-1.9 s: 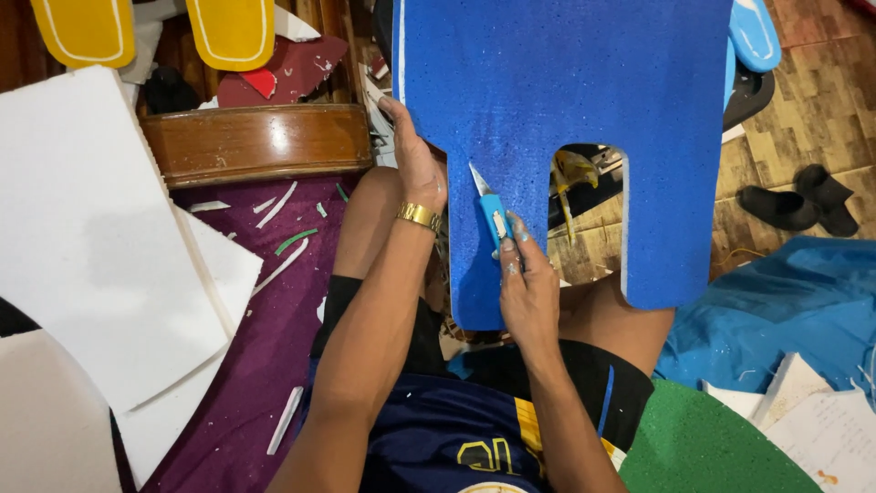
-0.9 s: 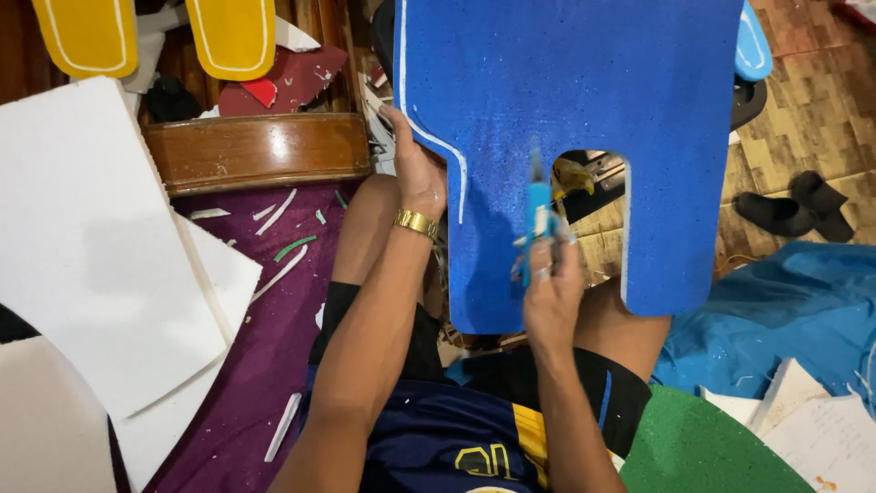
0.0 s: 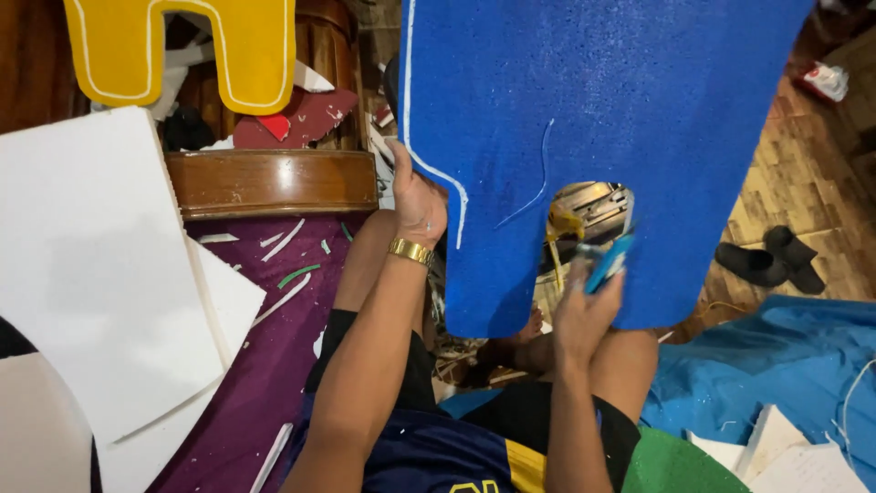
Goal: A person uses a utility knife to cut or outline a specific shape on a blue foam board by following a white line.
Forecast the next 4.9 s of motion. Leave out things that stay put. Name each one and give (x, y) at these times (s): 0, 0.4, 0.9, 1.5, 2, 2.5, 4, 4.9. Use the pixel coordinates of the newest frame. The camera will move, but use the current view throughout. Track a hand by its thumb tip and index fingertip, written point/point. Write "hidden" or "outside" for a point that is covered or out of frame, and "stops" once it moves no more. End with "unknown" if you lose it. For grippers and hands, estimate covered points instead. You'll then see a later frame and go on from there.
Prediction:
blue foam board cutout: (586, 116) (627, 132) (644, 101) (637, 104) (612, 104) (620, 110) (582, 134) (585, 134)
light blue utility knife: (610, 260) (558, 258) (589, 237) (586, 235) (596, 253) (521, 233) (484, 260) (484, 264)
left hand: (387, 115)/(395, 113) (393, 120)/(410, 127) (474, 192)/(472, 188) (476, 187)/(476, 173) (466, 169)/(476, 160) (466, 171)/(478, 166) stops
right hand: (572, 260)/(590, 251) (524, 265)/(538, 251) (555, 237)/(570, 221) (553, 239)/(568, 222) (559, 251)/(574, 278) (519, 253)/(529, 231) (484, 284)/(493, 258) (484, 286)/(491, 261)

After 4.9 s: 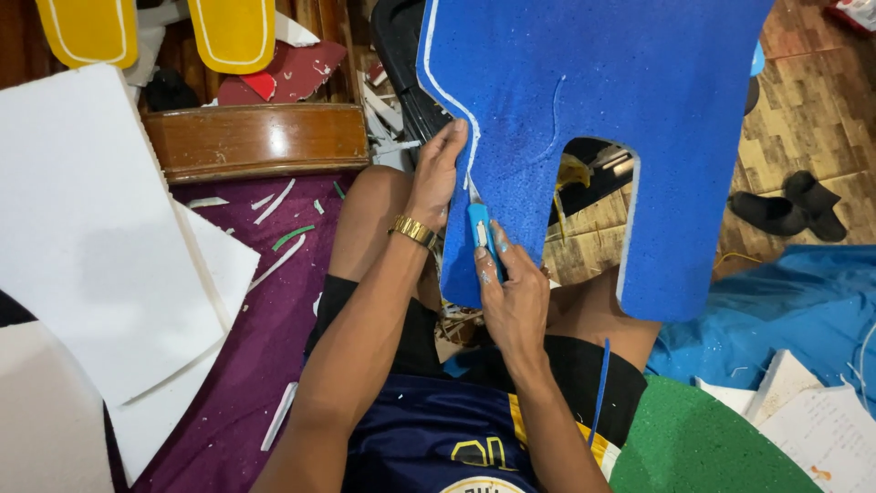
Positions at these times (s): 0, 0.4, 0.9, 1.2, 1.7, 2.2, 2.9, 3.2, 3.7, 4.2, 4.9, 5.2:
blue foam board cutout: (589, 82) (588, 79) (589, 80) (599, 79) (620, 80) stops
light blue utility knife: (480, 226) (481, 226) (483, 225) (489, 222) (512, 202) (508, 192) stops
right hand: (481, 249)/(489, 224) (480, 251)/(489, 228) (482, 250)/(493, 225) (489, 249)/(501, 223) (513, 230)/(523, 204) (509, 217)/(518, 195) stops

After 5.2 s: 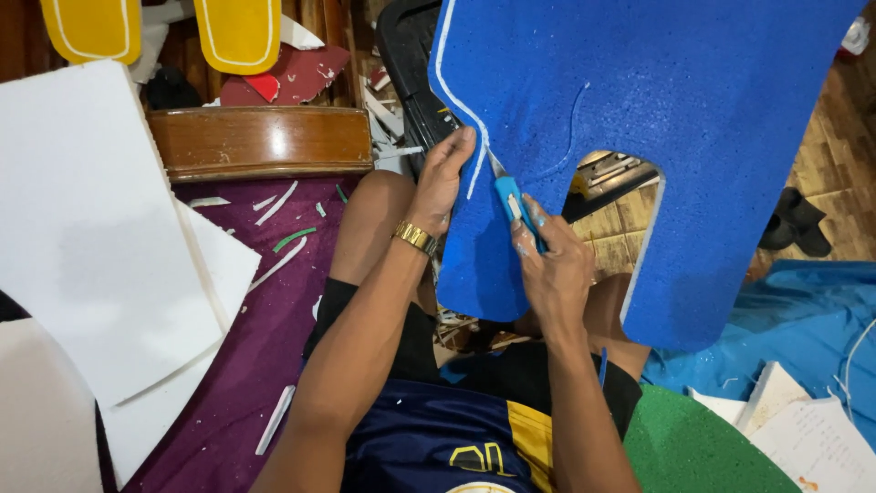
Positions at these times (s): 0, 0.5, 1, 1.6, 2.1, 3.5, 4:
blue foam board cutout: (623, 90) (622, 89) (619, 84) (629, 57) (632, 93) (620, 107) (622, 105)
light blue utility knife: (511, 199) (508, 198) (509, 206) (598, 224) (545, 180) (528, 171) (524, 172)
left hand: (469, 134)/(479, 144) (471, 133)/(479, 144) (469, 132)/(480, 141) (459, 129)/(473, 121) (469, 134)/(482, 136) stops
right hand: (514, 223)/(523, 203) (512, 225)/(523, 202) (514, 234)/(524, 209) (562, 226)/(574, 242) (540, 204)/(550, 169) (527, 185)/(531, 159) (526, 185)/(530, 161)

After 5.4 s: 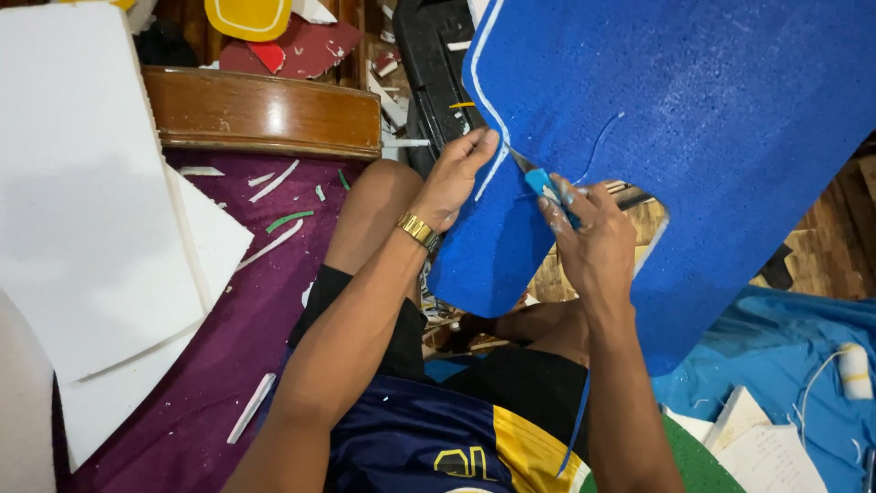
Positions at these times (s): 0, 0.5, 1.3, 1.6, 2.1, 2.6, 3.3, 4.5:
blue foam board cutout: (656, 116) (656, 116) (657, 118) (656, 116) (652, 109) (648, 104) (647, 106) (693, 49)
light blue utility knife: (545, 188) (545, 183) (546, 186) (541, 205) (539, 192) (532, 196) (529, 202) (590, 226)
right hand: (541, 200)/(551, 173) (540, 202)/(551, 174) (541, 202)/(553, 178) (538, 222)/(549, 199) (534, 210)/(549, 187) (527, 211)/(541, 190) (525, 215)/(538, 195) (558, 228)/(580, 216)

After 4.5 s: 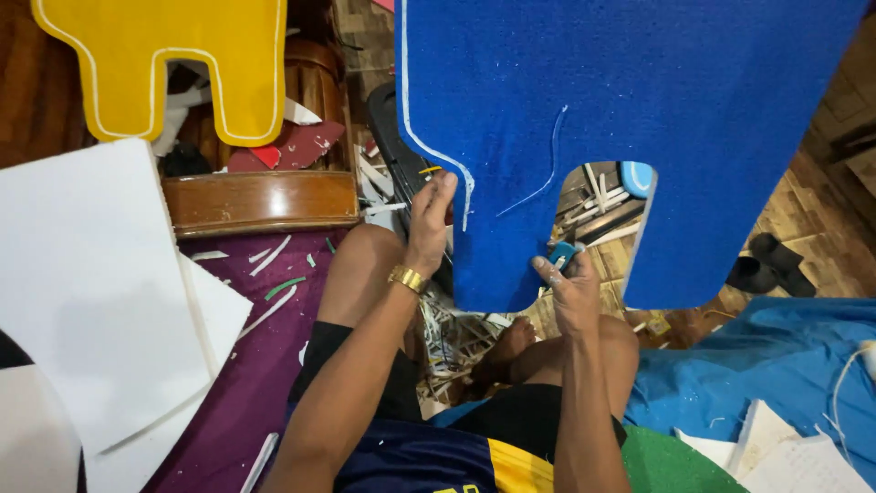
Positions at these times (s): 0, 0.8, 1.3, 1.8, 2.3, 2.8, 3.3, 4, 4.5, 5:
blue foam board cutout: (605, 96) (604, 102) (577, 124) (552, 131) (537, 142) (535, 155) stops
light blue utility knife: (561, 256) (559, 254) (547, 260) (562, 256) (483, 264) (474, 256) stops
left hand: (451, 181)/(463, 180) (479, 158)/(464, 196) (456, 216)/(451, 218) (441, 220)/(443, 215) (446, 217)/(451, 214) stops
right hand: (532, 262)/(552, 248) (531, 256)/(548, 243) (523, 266)/(538, 250) (542, 257)/(547, 253) (483, 280)/(490, 255) (472, 268)/(478, 250) (469, 274)/(477, 254) (471, 279)/(477, 257) (475, 274)/(481, 254) (473, 272)/(477, 253)

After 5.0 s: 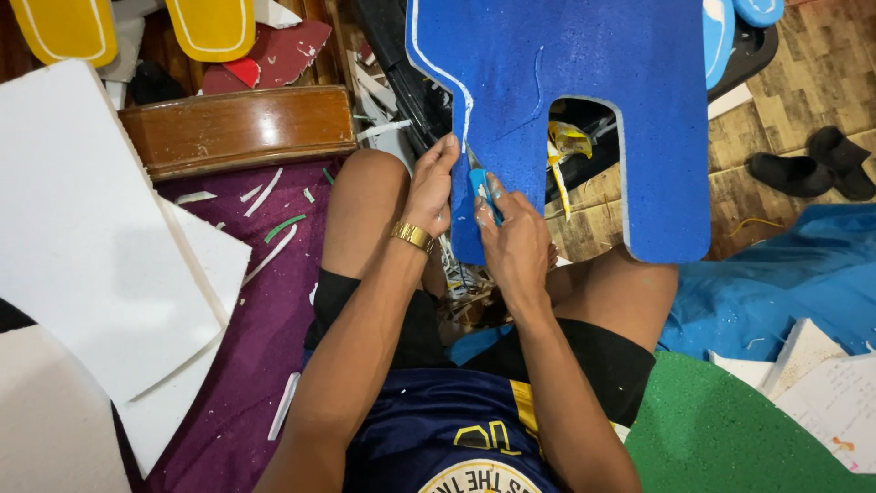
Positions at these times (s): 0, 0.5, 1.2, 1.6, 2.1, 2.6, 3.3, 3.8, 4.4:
light blue utility knife: (480, 185) (480, 193) (478, 198) (477, 203) (475, 212) (476, 219) (474, 234) (475, 245) (471, 257)
right hand: (482, 201)/(488, 178) (478, 205)/(485, 190) (477, 212)/(486, 194) (475, 219)/(482, 204) (475, 228)/(480, 210) (476, 236)/(479, 218) (473, 254)/(477, 235) (474, 264)/(477, 248) (475, 281)/(475, 254)

